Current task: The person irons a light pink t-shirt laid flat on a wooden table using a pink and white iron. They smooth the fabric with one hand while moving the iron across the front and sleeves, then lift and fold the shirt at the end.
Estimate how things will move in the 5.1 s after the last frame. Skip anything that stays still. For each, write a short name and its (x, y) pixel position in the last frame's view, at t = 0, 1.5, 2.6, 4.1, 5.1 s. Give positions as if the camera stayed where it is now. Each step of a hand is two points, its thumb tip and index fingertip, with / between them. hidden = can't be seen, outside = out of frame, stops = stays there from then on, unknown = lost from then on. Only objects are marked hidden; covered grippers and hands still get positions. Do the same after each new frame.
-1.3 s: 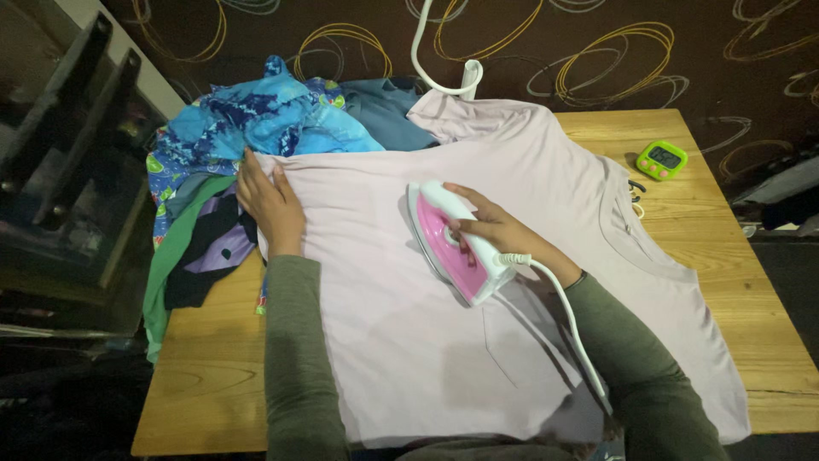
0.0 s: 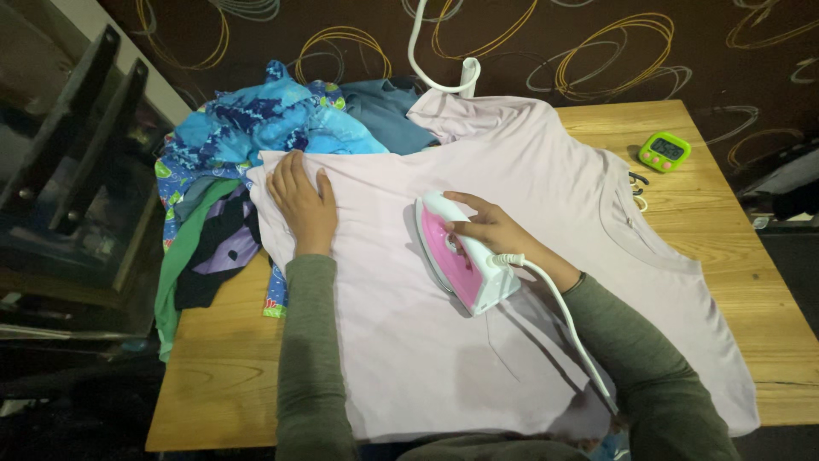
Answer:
pink and white iron: (463, 254) (415, 199) (349, 250) (325, 256) (300, 234)
left hand: (323, 173)/(300, 152) (293, 172)/(271, 150) (268, 181)/(265, 160) (220, 184)/(249, 162) (208, 193)/(240, 166)
right hand: (449, 229)/(443, 197) (396, 163)/(402, 138) (337, 242)/(333, 202) (299, 257)/(292, 208) (277, 231)/(273, 188)

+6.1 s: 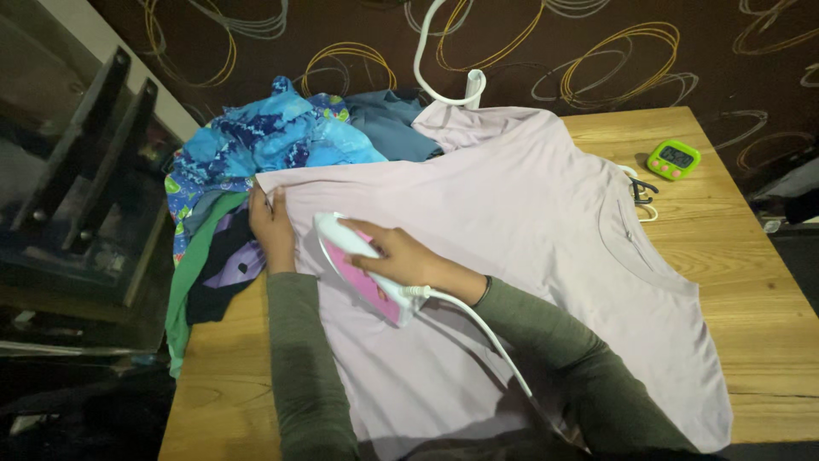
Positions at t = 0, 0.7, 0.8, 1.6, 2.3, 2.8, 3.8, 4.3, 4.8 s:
pink and white iron: (365, 268) (376, 243) (375, 244) (376, 243) (375, 244) (402, 252) (522, 214) (549, 204) (456, 197)
left hand: (280, 189)/(268, 180) (280, 181)/(260, 163) (296, 176)/(278, 153) (312, 193)/(315, 185) (314, 189)/(296, 175) (321, 189)/(298, 169) stops
right hand: (351, 262)/(340, 218) (367, 236)/(363, 188) (366, 237)/(363, 189) (368, 236)/(365, 190) (366, 236)/(363, 188) (384, 235)/(384, 195) (518, 208)/(498, 170) (546, 200)/(529, 154) (444, 176)/(444, 141)

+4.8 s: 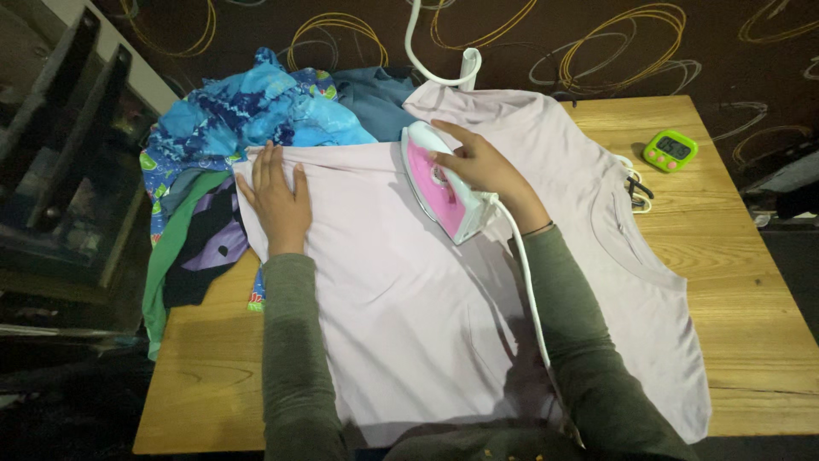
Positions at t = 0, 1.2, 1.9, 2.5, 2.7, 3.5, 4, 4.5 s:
pink and white iron: (444, 183) (519, 166) (592, 166) (472, 183) (493, 179) (592, 170) (512, 164) (515, 162)
right hand: (432, 160)/(434, 123) (517, 125)/(514, 106) (610, 118)/(613, 107) (465, 149)/(458, 125) (483, 153)/(477, 124) (601, 130)/(608, 110) (510, 131)/(519, 103) (513, 120)/(518, 98)

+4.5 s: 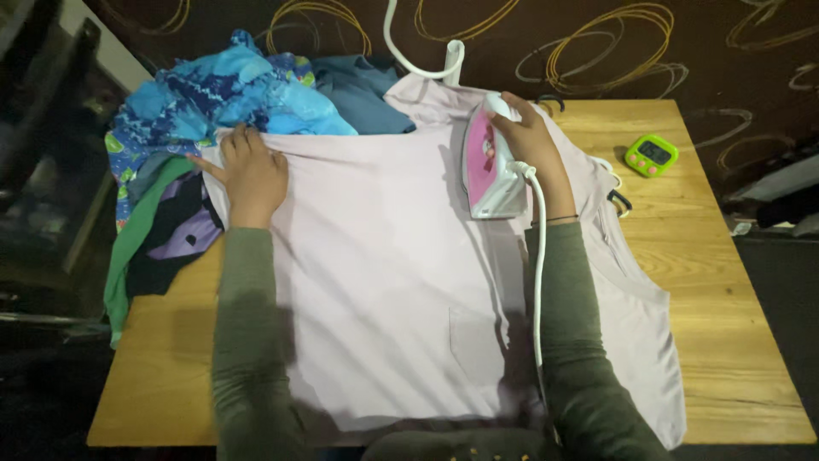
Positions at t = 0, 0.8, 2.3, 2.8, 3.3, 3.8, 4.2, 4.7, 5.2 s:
pink and white iron: (493, 160) (486, 152) (468, 123) (468, 119) (469, 118) (468, 117) (469, 132) (448, 138) (444, 135)
left hand: (278, 153)/(250, 129) (392, 94)/(391, 83) (408, 138)/(418, 120) (406, 144)/(408, 140) (409, 140)/(411, 138) (417, 150)/(416, 142) (426, 148)/(426, 143) (410, 161)/(412, 153) (403, 144)/(406, 145)
right hand: (492, 116)/(499, 95) (486, 113)/(501, 87) (468, 65)/(480, 65) (469, 60)/(482, 61) (478, 67)/(490, 61) (470, 78)/(493, 61) (467, 95)/(476, 69) (439, 91)/(436, 80) (432, 84)/(428, 81)

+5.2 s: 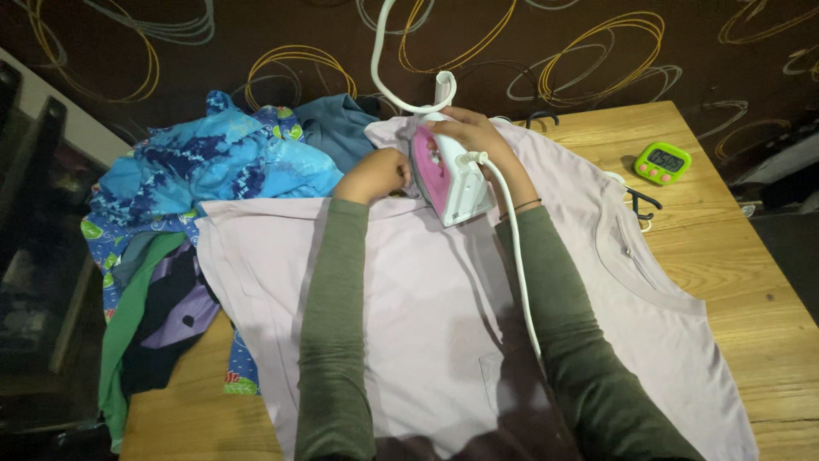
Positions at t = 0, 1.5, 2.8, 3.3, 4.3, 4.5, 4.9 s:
pink and white iron: (448, 173) (476, 203) (486, 214) (477, 223) stops
left hand: (402, 182)/(405, 182) (392, 168)/(386, 157) (398, 166)/(393, 151) stops
right hand: (430, 123)/(424, 118) (465, 174)/(461, 148) (473, 197)/(460, 153) (454, 203)/(444, 163) (453, 204)/(445, 164) (453, 204)/(443, 164) (458, 209)/(447, 171)

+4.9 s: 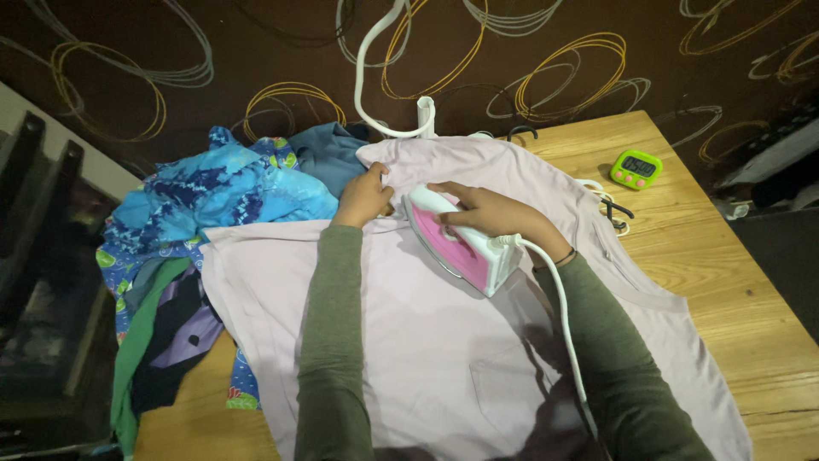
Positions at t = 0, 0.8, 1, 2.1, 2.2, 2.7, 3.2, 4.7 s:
pink and white iron: (461, 239) (468, 293) (479, 321) (563, 323) (564, 322) (567, 325) (559, 324) (483, 340)
left hand: (389, 189)/(384, 172) (403, 279)/(399, 251) (409, 291)/(395, 257) (410, 291)/(397, 256) (411, 290)/(397, 256) (411, 290)/(396, 256) (411, 291)/(397, 257) (392, 281)/(399, 256)
right hand: (441, 223)/(430, 188) (447, 275)/(434, 234) (463, 303)/(447, 260) (553, 298)/(543, 252) (548, 298)/(546, 252) (556, 298)/(536, 260) (552, 296)/(532, 261) (472, 321)/(444, 284)

